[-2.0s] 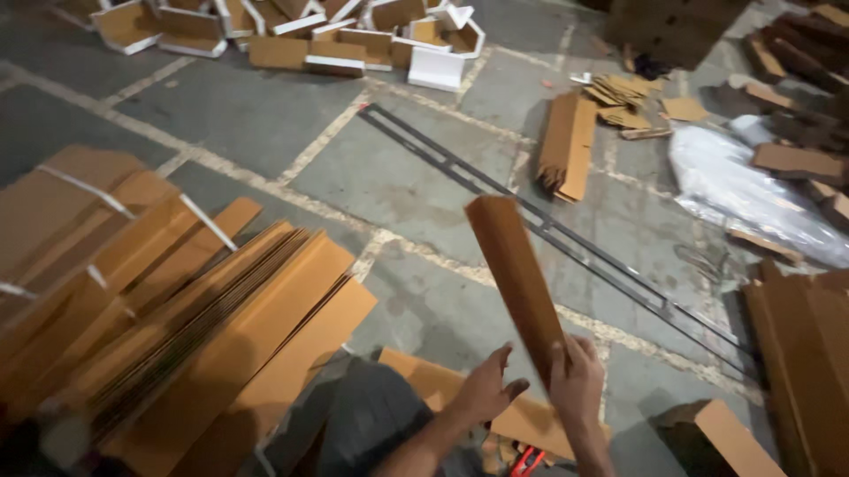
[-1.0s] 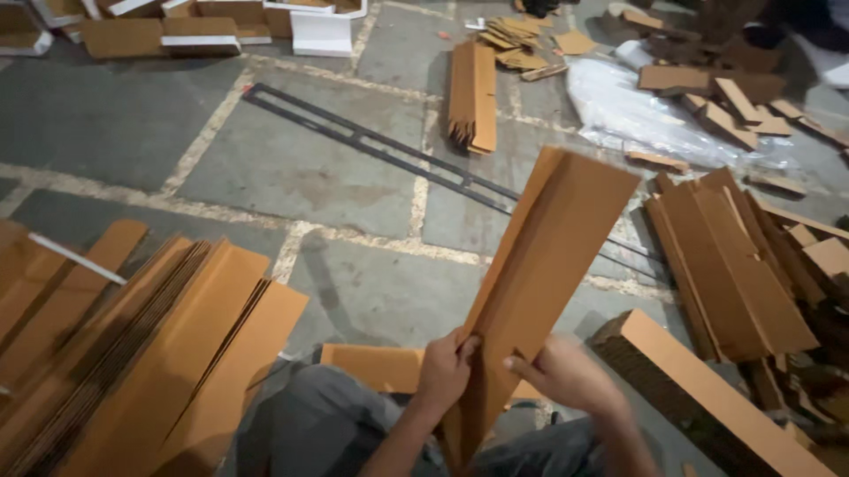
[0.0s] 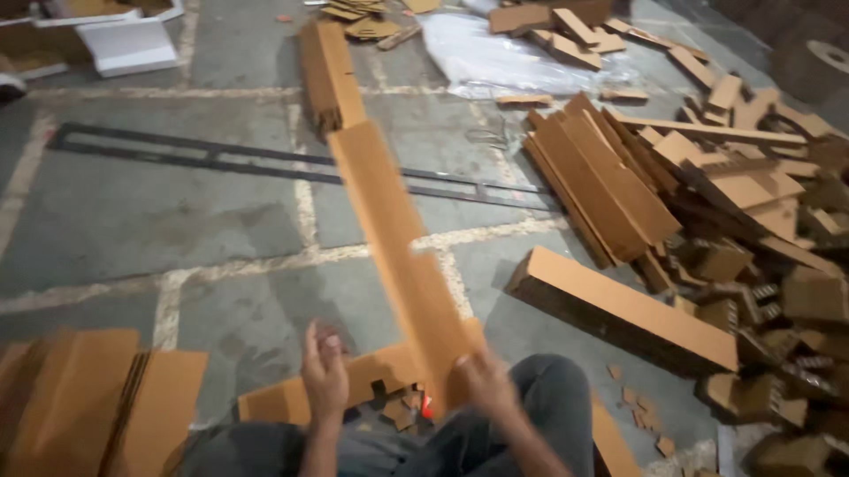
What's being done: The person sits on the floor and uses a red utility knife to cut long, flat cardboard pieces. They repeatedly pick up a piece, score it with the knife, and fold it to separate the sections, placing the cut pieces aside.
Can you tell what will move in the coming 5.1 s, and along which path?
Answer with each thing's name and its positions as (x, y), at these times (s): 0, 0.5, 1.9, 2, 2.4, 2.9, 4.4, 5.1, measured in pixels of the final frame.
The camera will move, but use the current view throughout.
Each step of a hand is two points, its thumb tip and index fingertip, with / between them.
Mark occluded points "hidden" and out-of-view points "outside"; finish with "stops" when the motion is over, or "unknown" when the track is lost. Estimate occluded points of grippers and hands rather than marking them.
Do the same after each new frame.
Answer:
notched cardboard angle template: (363, 378) (363, 378) (350, 364) (358, 366) (352, 265) (297, 326) (371, 346) (369, 341)
brown cardboard angle strip: (402, 258) (600, 181) stops
brown cardboard angle strip: (159, 417) (159, 417) (159, 417) outside (138, 326) (289, 336) (371, 336) (367, 331)
left hand: (332, 338)/(323, 319) (293, 346)/(283, 331) outside/(144, 471) outside (144, 377)/(133, 366) (274, 359)/(300, 322) (251, 355)/(237, 360) (251, 356)/(238, 362)
right hand: (466, 357)/(468, 346) (581, 238)/(585, 236) (432, 342)/(427, 334) (431, 338)/(430, 334) (442, 318)/(446, 313) (395, 344)/(393, 323) (464, 300)/(470, 301) (463, 296)/(470, 299)

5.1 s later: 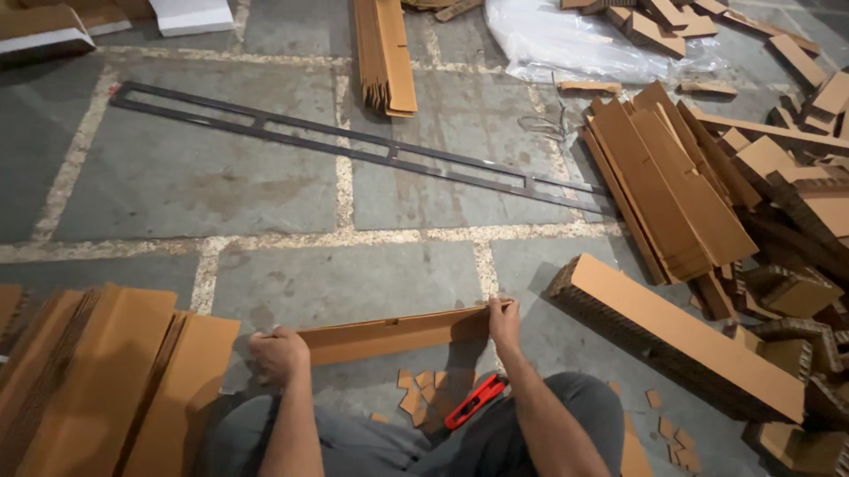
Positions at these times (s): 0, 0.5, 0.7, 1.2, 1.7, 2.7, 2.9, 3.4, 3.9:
red utility knife: (476, 401) (476, 401) (476, 401) (462, 414) (430, 356) (385, 347) (382, 341) (388, 346) (399, 355)
left hand: (277, 331)/(264, 335) (379, 332)/(360, 316) (373, 332)/(368, 325) (373, 333)/(372, 334) (367, 325)/(369, 325) (372, 330)/(370, 328) (370, 330)/(369, 329) (372, 331)/(372, 329) (376, 330)/(381, 325)
right hand: (494, 294)/(500, 298) (495, 295)/(503, 299) (497, 295)/(512, 295) (479, 402)/(469, 386) (445, 370)/(446, 344) (397, 365)/(404, 357) (396, 357)/(406, 351) (399, 361)/(410, 356) (409, 378)/(421, 375)

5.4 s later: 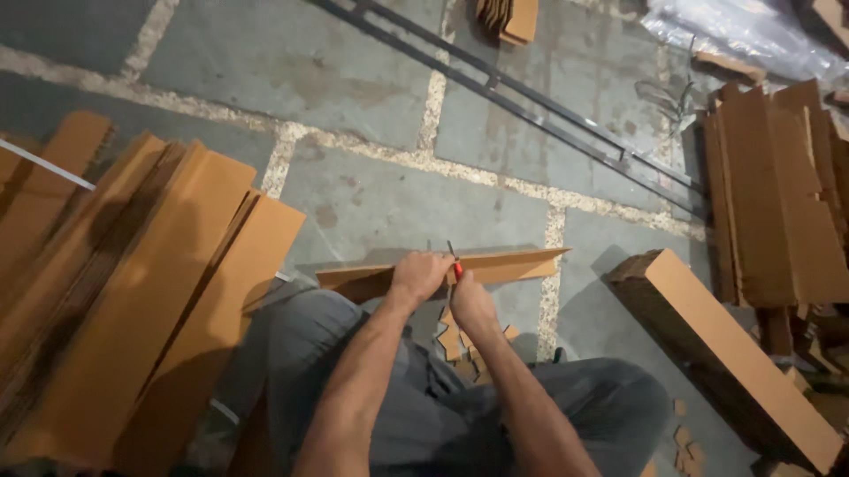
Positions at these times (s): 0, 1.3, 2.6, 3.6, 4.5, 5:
red utility knife: (458, 269) (504, 353) stops
notched cardboard angle template: (444, 270) (456, 250) (423, 257) (423, 257) (453, 273) (459, 277)
brown cardboard angle strip: (444, 262) (450, 286) (527, 255) (752, 219) stops
brown cardboard angle strip: hidden (240, 290) (240, 290) (240, 290) (240, 290) (240, 320)
left hand: (443, 267)/(444, 266) (441, 285)/(442, 279) (471, 277)/(470, 266) (431, 255)/(419, 228) (241, 345)/(189, 326) (218, 329)/(212, 328)
right hand: (456, 285)/(465, 282) (471, 252)/(465, 246) (515, 286)/(512, 281) outside (490, 287)/(490, 249) (512, 281)/(508, 272)

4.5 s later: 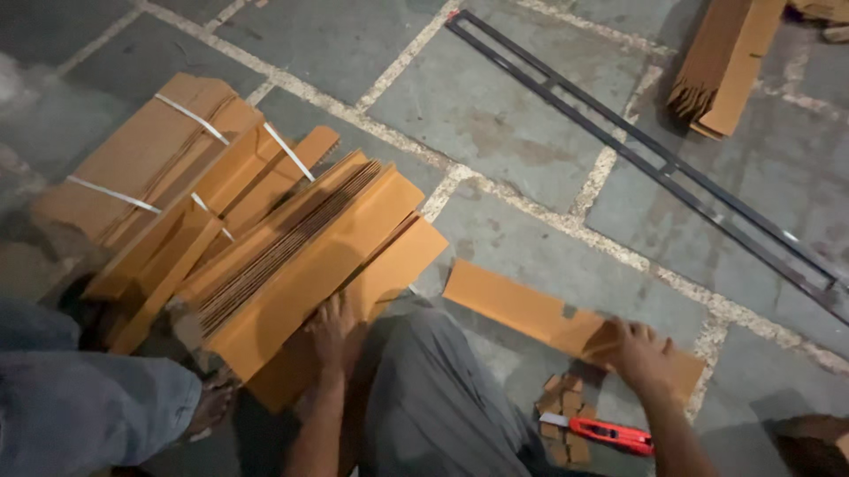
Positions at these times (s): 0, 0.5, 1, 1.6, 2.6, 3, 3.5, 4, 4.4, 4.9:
red utility knife: (604, 432) (604, 432) (604, 432) (604, 432) (604, 432) (604, 432) (604, 432) (604, 432) (604, 432) (588, 369)
notched cardboard angle template: (570, 329) (578, 332) (578, 218) (571, 332) (577, 327) (574, 333) (585, 338) (575, 327) (559, 327) (551, 318)
brown cardboard angle strip: (356, 307) (380, 294) (519, 190) (574, 323) (584, 316) (579, 321) (589, 325) (579, 318) (563, 319) (555, 309)
left hand: (372, 318)/(342, 288) (359, 299)/(354, 298) (518, 246)/(527, 226) (465, 244)/(452, 246) (487, 253)/(473, 252) (485, 258)/(472, 254) (496, 259)/(478, 243) (562, 302)/(564, 297) (554, 309)/(554, 308) (543, 305)/(543, 306)
right hand: (607, 358)/(618, 318) (636, 356)/(634, 347) (625, 346)/(641, 336) (630, 354)/(623, 339) (722, 376)/(726, 376) (717, 367)/(720, 371) (716, 373)/(719, 379) (719, 370)/(724, 375) (599, 397)/(614, 374) (583, 389)/(593, 377)

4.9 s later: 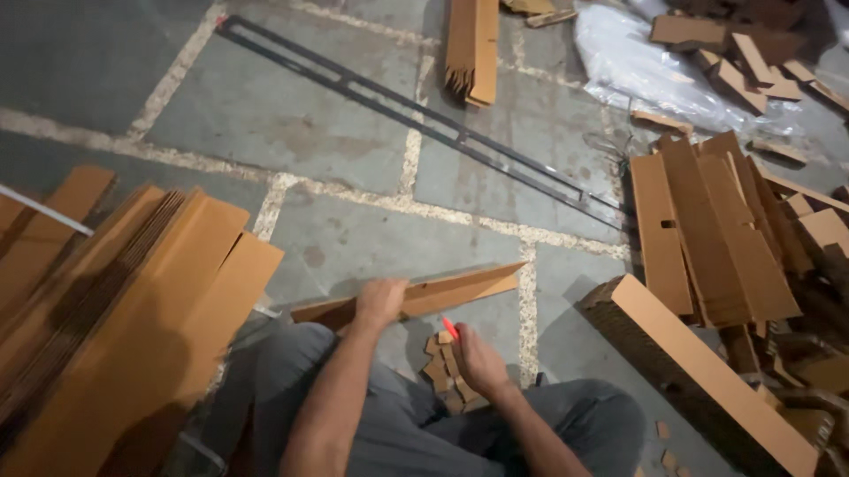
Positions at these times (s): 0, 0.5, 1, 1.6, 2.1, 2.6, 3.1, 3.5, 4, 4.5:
red utility knife: (451, 329) (429, 309) (425, 304) (417, 294) (435, 311) (436, 304) (435, 300) (434, 300) (428, 286) (437, 301)
left hand: (400, 289)/(401, 290) (405, 290)/(407, 288) (406, 288)/(404, 290) (404, 289)/(403, 289) (398, 282)/(405, 273) (412, 288)/(415, 285) (412, 286)/(414, 287) (414, 288)/(416, 285) (412, 287)/(414, 289) (413, 280)/(413, 279)
right hand: (455, 347)/(459, 333) (429, 328)/(436, 317) (426, 325)/(434, 318) (421, 309)/(428, 306) (432, 335)/(443, 328) (434, 327)/(444, 322) (433, 325)/(444, 319) (433, 324)/(444, 319) (433, 311)/(439, 313) (443, 330)/(451, 327)

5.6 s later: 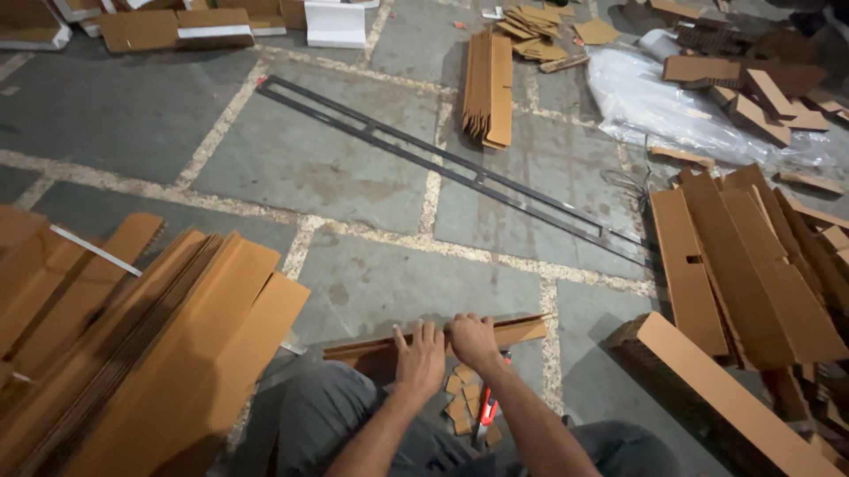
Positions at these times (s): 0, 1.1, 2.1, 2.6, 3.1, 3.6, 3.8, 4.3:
notched cardboard angle template: (440, 337) (434, 318) (434, 318) (434, 318) (444, 320) (448, 339) (450, 339) (460, 354)
brown cardboard angle strip: (435, 347) (470, 303) (446, 279) (668, 259) stops
left hand: (437, 352)/(436, 337) (461, 328)/(474, 335) (428, 311)/(428, 291) (432, 312)/(426, 292) (306, 320)/(302, 308) (252, 391)/(216, 369) (253, 386)/(215, 368) (235, 397)/(192, 379)
right hand: (454, 335)/(450, 335) (486, 345)/(481, 348) (495, 371)/(498, 357) (740, 326)/(759, 324) (501, 335)/(501, 311) (492, 344)/(494, 324) (493, 343)/(498, 334) (508, 350)/(509, 344)

